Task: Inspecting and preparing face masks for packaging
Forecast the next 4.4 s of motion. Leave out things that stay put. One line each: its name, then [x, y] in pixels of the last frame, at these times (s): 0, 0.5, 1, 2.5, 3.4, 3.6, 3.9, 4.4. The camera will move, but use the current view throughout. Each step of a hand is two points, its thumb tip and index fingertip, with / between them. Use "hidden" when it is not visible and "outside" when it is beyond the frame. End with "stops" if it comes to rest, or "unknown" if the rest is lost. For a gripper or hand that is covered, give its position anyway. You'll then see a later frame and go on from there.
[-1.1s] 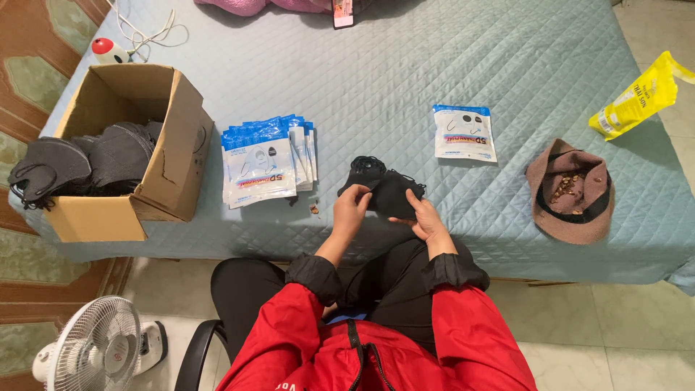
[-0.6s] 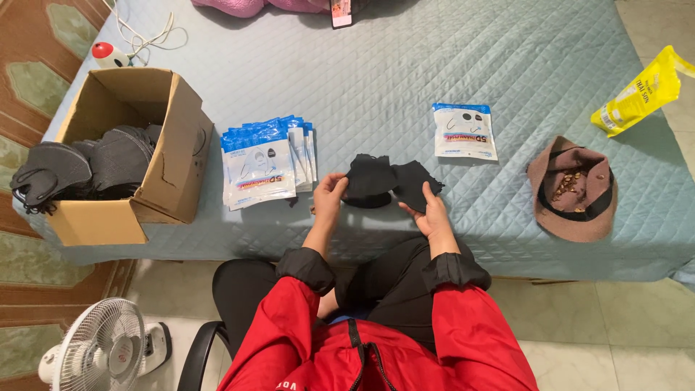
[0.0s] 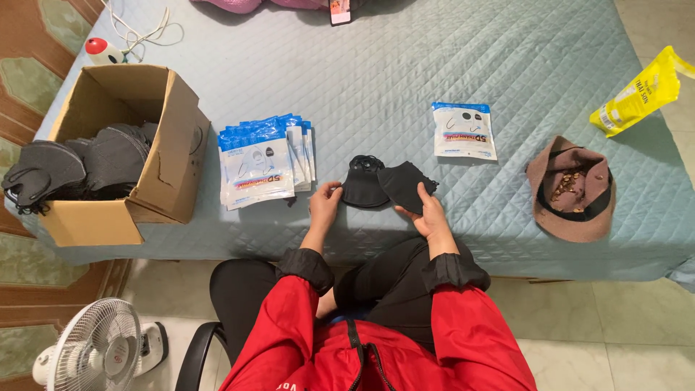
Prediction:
black face mask: hidden hidden [375, 189] [363, 162] [365, 185] [365, 185] [365, 185] hidden
left hand: [340, 189]/[340, 184] [341, 190]/[341, 185] [358, 187]/[354, 177] [338, 168]/[339, 165] [343, 188]/[344, 181] [343, 188]/[344, 182] [341, 187]/[340, 180] [356, 188]/[356, 179]

